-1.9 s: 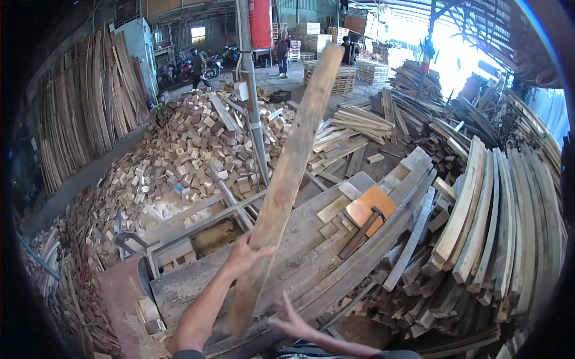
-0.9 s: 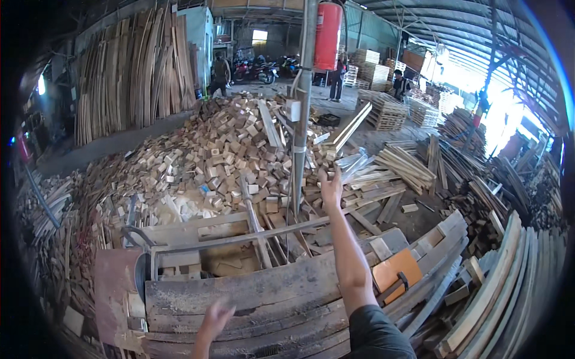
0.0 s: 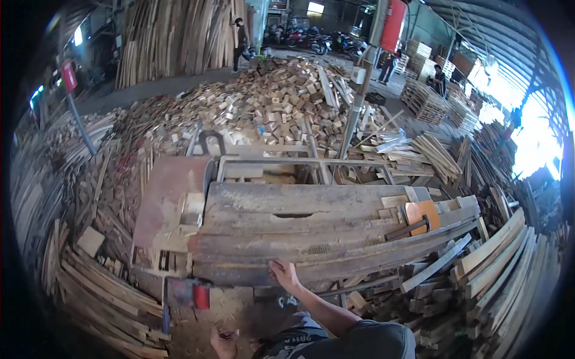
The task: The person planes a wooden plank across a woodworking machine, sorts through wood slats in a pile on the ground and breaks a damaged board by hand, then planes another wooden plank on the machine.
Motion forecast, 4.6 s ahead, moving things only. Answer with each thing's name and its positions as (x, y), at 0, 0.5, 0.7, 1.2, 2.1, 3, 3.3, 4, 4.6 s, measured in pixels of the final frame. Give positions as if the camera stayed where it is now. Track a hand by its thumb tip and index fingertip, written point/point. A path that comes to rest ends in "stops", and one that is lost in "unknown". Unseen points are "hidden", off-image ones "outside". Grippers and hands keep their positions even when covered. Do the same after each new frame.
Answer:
small wooden stick: hidden hidden hidden (193, 229) (195, 247) (206, 266) (204, 261) (199, 262) (192, 263)
left hand: (233, 329)/(223, 321) (203, 340)/(198, 337) (173, 304)/(166, 300) (189, 238)/(183, 215) (189, 251)/(186, 235) (204, 237)/(204, 235) (196, 261)/(197, 261) (197, 256)/(195, 252) (130, 231)/(135, 230)
right hand: (270, 263)/(269, 263) (237, 289)/(241, 289) (231, 281)/(231, 271) (234, 272)/(243, 256) (233, 270)/(244, 256) (261, 344)/(278, 341) outside outside (205, 357)/(207, 357)

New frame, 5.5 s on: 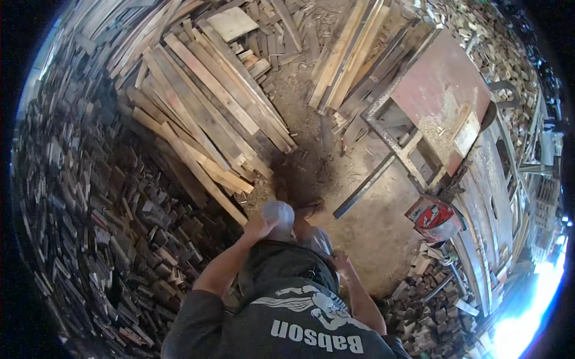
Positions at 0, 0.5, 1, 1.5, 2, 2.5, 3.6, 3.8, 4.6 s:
bunch of light wooden slats: (340, 52) (340, 52) (340, 52) (340, 52) (340, 52) (340, 52) (323, 63) (323, 66) (300, 60)
left hand: (275, 225)/(264, 224) (251, 208)/(248, 211) (239, 245)/(243, 228) (225, 243)/(230, 241) (255, 182)/(255, 179) (292, 112)/(289, 105) (303, 110)/(304, 105) (302, 106)/(305, 103) (277, 88)/(284, 93)
right hand: (325, 259)/(328, 258) (322, 258)/(327, 258) (305, 255)/(317, 257) (294, 268)/(297, 268) (281, 163)/(285, 163) (308, 114)/(315, 107) (313, 107)/(316, 107) (317, 108)/(315, 107) (302, 89)/(301, 92)

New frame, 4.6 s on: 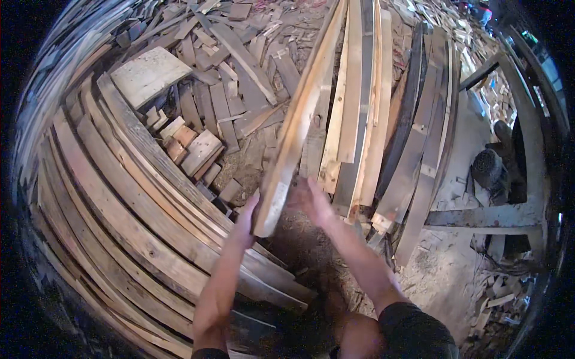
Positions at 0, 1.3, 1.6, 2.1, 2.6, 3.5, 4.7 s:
bunch of light wooden slats: (301, 117) (347, 134) (356, 133) (335, 125) (301, 114) stops
weathered gray board with a dark knot: (318, 126) (317, 126) (306, 121) (276, 134) (290, 152) (265, 184) (223, 191)
left hand: (260, 194)/(276, 197) (315, 224)/(315, 208) (297, 207)/(298, 201) (247, 232)/(266, 219) (294, 264)/(321, 271) (288, 276)/(298, 272) (277, 305)/(289, 305)
right hand: (311, 181)/(305, 183) (357, 208)/(341, 204) (365, 207)/(346, 206) (330, 218)/(335, 210) (296, 195)/(282, 195) (276, 240)/(275, 228) (218, 219)/(240, 183)

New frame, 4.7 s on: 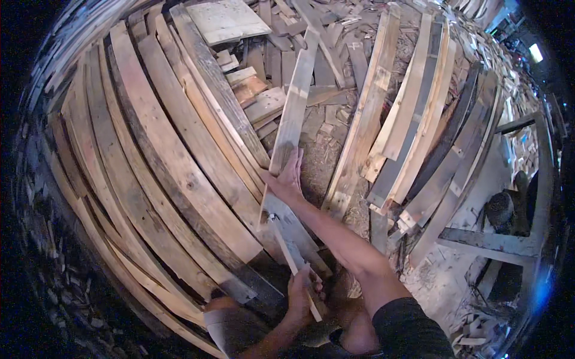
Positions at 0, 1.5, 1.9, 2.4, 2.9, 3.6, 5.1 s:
weathered gray board with a dark knot: (287, 144) (297, 147) (327, 156) (354, 139) (373, 137) (398, 165) (334, 152)
left hand: (301, 270)/(310, 273) (261, 301)/(291, 267) (245, 274)/(292, 270) (277, 291)/(291, 278) (303, 293)/(296, 263) (284, 271)/(277, 271) (300, 271)/(337, 277)
right hand: (259, 174)/(291, 146) (312, 116)/(291, 117) (323, 141)/(322, 134) (349, 137)/(348, 118) (360, 152)/(366, 130) (400, 154)/(385, 143) (333, 182)/(342, 135)

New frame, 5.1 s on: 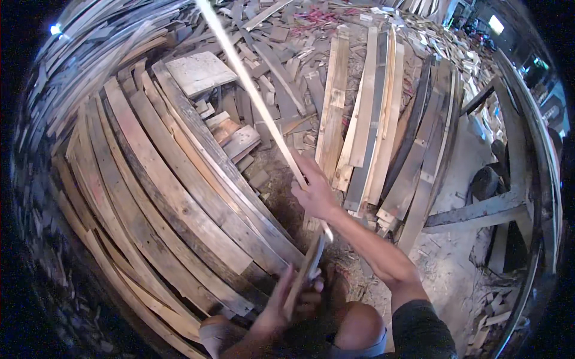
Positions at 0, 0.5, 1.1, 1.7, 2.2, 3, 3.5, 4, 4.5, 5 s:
weathered gray board with a dark knot: (289, 162) (306, 164) (290, 182) (301, 172) (240, 170) (185, 242) (161, 268) (143, 275) (154, 285) (108, 308)
left hand: (281, 263)/(317, 268) (266, 251)/(245, 244) (261, 210)/(250, 203) (270, 200)/(278, 204) (244, 217)/(261, 211) (163, 233)/(174, 208) (118, 246)/(128, 206) (116, 261)/(125, 217) (130, 247)/(159, 237) (130, 341)/(108, 307)
right hand: (295, 186)/(292, 147) (302, 194)/(310, 156) (291, 221)/(294, 180) (279, 212)/(278, 170) (217, 190)/(230, 118) (256, 323)/(302, 288) (287, 334)/(293, 299) outside/(261, 350) (270, 319)/(216, 314) (208, 350)/(144, 333)

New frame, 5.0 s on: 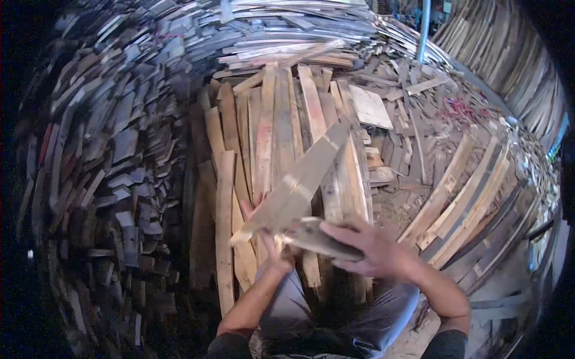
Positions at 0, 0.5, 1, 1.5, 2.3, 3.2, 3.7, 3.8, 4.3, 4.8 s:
weathered gray board with a dark knot: (287, 197) (269, 207) (273, 211) (273, 204) (272, 210) (287, 202) (291, 207) (293, 208) (281, 203) (267, 199)
left hand: (274, 229)/(258, 200) (229, 238)/(248, 242) (232, 237)/(249, 244) (230, 227)/(243, 240) (229, 236)/(243, 239) (243, 232)/(254, 230) (245, 237)/(257, 233) (248, 241)/(258, 238) (237, 234)/(246, 232) (261, 246)/(275, 243)
right hand: (345, 262)/(327, 224) (308, 274)/(293, 238) (299, 275)/(296, 274) (326, 260)/(309, 239) (317, 278)/(309, 257) (312, 277)/(284, 282) (322, 279)/(320, 278) (331, 271)/(336, 258) (338, 236)/(329, 215) (302, 242)/(294, 218)

